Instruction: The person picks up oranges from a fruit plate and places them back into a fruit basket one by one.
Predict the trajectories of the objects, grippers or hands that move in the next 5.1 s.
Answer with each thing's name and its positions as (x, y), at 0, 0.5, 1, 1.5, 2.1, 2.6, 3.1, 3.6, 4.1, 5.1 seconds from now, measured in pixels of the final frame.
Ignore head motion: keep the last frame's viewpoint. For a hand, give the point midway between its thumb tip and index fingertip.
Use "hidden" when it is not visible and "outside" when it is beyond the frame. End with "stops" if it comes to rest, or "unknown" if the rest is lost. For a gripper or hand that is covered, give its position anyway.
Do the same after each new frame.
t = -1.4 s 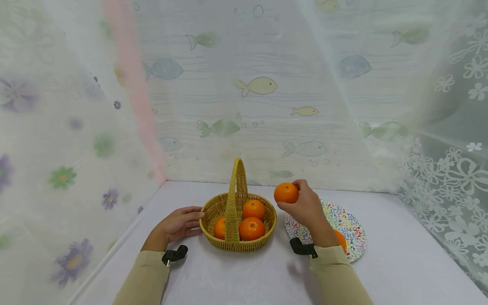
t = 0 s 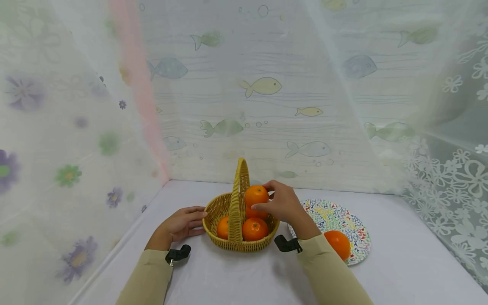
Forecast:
orange: (256, 197) (248, 198) (240, 199) (236, 203) (235, 205) (232, 210) stops
right hand: (254, 198) (245, 199) (239, 200) (235, 205) (235, 208) (237, 210) (237, 210) (236, 208) (242, 208) (296, 225)

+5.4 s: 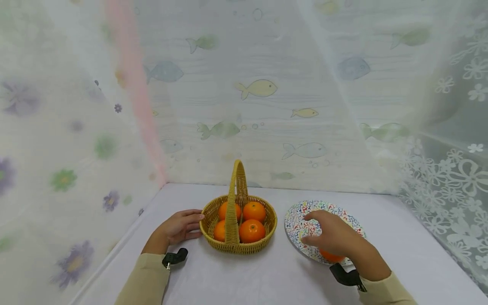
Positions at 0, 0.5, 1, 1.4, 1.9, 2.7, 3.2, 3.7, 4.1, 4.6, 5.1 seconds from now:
orange: (332, 248) (332, 247) (334, 246) (333, 243) (330, 240) (323, 233) (316, 228) (305, 225) (293, 219) (277, 211) (262, 207)
right hand: (300, 230) (314, 244) (321, 249) (321, 246) (320, 242) (313, 233) (308, 229) (300, 226) (289, 218) (274, 211) (260, 207)

